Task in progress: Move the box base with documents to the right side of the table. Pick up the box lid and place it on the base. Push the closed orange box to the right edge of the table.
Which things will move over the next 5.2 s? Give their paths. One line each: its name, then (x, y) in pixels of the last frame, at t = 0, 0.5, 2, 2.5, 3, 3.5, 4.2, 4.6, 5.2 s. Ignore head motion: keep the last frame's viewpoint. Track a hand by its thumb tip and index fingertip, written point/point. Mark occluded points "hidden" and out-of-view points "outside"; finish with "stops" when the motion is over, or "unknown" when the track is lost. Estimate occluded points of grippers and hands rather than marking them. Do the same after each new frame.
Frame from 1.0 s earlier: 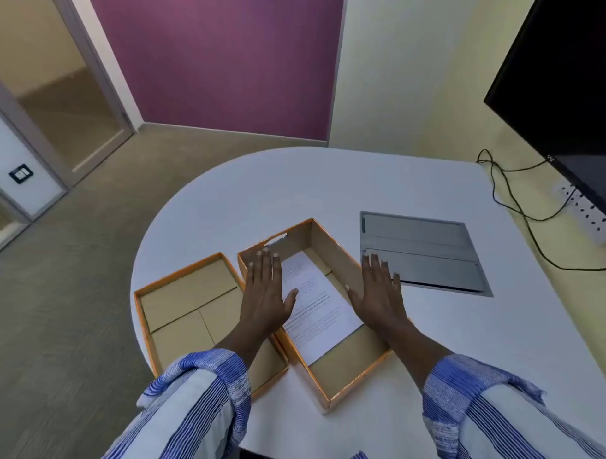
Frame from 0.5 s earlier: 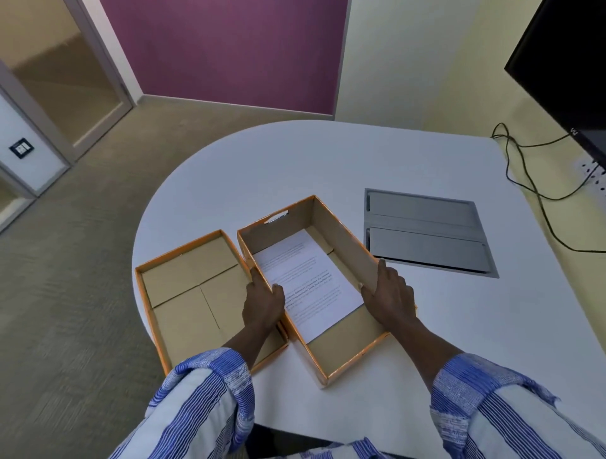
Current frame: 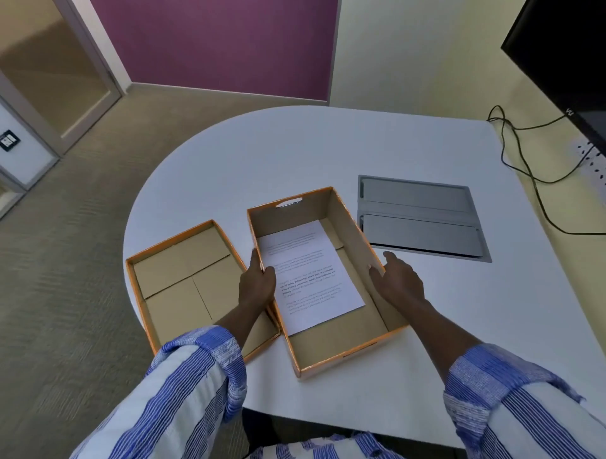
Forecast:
orange cardboard box base with document: (322, 277) (345, 309) (342, 401) stops
glossy orange box lid: (197, 292) (197, 292) (193, 295) (182, 253) (239, 272) (342, 281) (350, 310) (350, 310) (352, 315)
left hand: (267, 267)/(255, 247) (291, 274)/(295, 248) (144, 304)/(151, 315) (144, 258)/(174, 267) (198, 270)/(215, 281) (284, 261)/(279, 263) (318, 288)/(288, 277) (322, 335)/(287, 322) (320, 398)/(277, 348)
right hand: (371, 267)/(386, 254) (397, 289)/(404, 287) (195, 298)/(220, 283) (170, 257)/(181, 262) (239, 226)/(243, 239) (395, 255)/(385, 275) (405, 308)/(410, 309) (392, 352)/(404, 343) (394, 426)/(404, 365)

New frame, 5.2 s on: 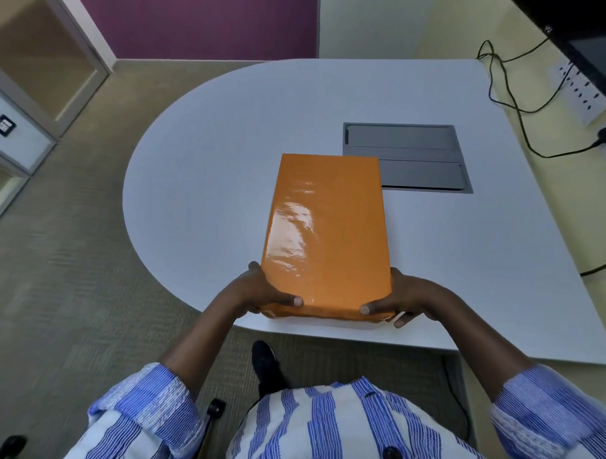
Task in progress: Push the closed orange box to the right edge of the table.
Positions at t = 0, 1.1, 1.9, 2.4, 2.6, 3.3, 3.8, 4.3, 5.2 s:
orange cardboard box base with document: (327, 316) hidden hidden hidden hidden hidden (448, 270) (484, 283) (502, 287)
glossy orange box lid: (328, 232) (328, 233) (329, 241) (324, 240) (326, 241) (389, 229) (514, 228) (556, 243) (581, 245)
left hand: (300, 300)/(264, 270) (298, 224)/(267, 220) (313, 179)/(297, 156) (282, 189)/(268, 185) (275, 200)/(293, 213) (344, 192)/(347, 202) (460, 191)/(444, 203) (502, 202)/(485, 214) (513, 202)/(494, 213)
right hand: (363, 314)/(378, 274) (349, 230)/(379, 211) (328, 189)/(351, 167) (368, 194)/(389, 202) (378, 202)/(373, 226) (442, 186)/(445, 204) (489, 224)/(513, 198) (525, 237)/(549, 213) (539, 238)/(564, 217)

